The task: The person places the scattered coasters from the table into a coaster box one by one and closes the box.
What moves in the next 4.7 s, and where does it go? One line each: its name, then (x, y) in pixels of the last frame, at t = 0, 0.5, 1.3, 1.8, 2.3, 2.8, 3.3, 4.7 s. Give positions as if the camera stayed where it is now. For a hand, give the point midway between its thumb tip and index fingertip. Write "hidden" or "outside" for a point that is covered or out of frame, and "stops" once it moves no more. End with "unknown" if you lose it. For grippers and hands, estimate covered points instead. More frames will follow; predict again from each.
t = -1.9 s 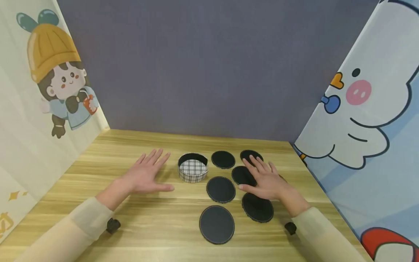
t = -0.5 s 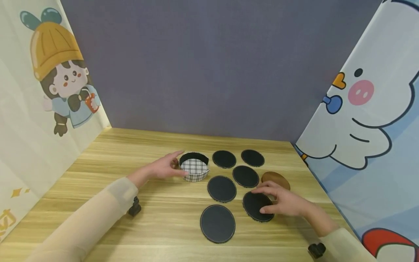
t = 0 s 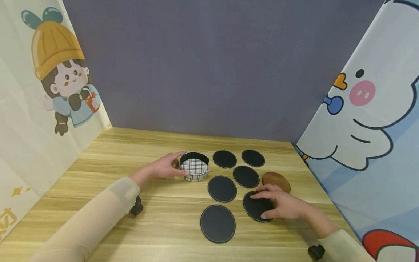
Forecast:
round black coaster: (259, 207) (259, 207) (258, 211) (257, 212) (257, 213) (256, 212) (255, 205) (232, 175)
right hand: (258, 209) (258, 210) (259, 210) (259, 210) (259, 218) (258, 218) (256, 209) (231, 178)

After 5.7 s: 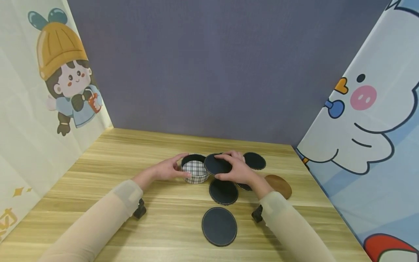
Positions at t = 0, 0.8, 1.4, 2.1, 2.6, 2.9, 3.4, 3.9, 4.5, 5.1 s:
round black coaster: (218, 164) (205, 163) (198, 164) (195, 165) (195, 165) (195, 167) stops
right hand: (217, 166) (203, 166) (197, 167) (195, 167) (195, 167) (196, 167) (204, 168) (218, 187) (231, 213) (234, 226)

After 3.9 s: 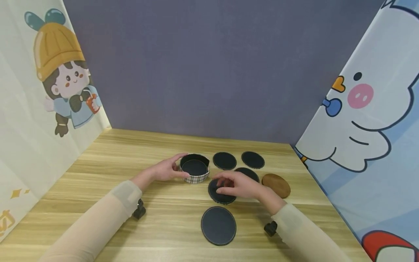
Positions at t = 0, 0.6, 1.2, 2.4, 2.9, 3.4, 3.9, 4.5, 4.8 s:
round black coaster: (219, 226) (219, 226) (218, 225) (204, 223) (204, 223) (205, 223) (205, 224) (205, 214) (208, 206)
right hand: (217, 186) (230, 212) (233, 225) (219, 227) (210, 224) (205, 228) (205, 228) (206, 218) (207, 211)

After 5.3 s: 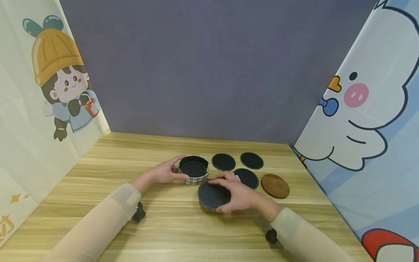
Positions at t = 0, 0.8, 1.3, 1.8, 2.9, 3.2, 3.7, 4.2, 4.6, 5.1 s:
round black coaster: (214, 195) (222, 180) (218, 169) (202, 166) (194, 166) stops
right hand: (213, 198) (222, 181) (216, 170) (203, 168) (195, 167) (194, 168) (195, 168) (198, 166) (216, 171) (224, 193)

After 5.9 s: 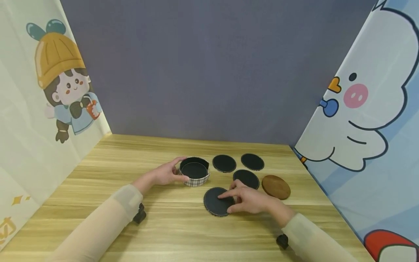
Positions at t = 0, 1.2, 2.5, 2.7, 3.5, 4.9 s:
round black coaster: (219, 202) (214, 204) (217, 199) (217, 193) (210, 172) (194, 168)
right hand: (225, 206) (213, 208) (216, 203) (216, 197) (209, 175) (194, 169)

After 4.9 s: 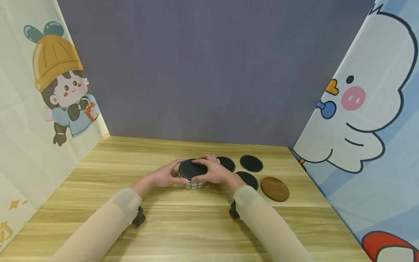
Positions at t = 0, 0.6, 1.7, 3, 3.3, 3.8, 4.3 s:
round black coaster: (247, 180) (247, 180) (247, 180) (247, 183) (245, 186) (242, 190) (237, 192)
right hand: (193, 171) (193, 171) (214, 172) (249, 185) (248, 187) (244, 191) (241, 194)

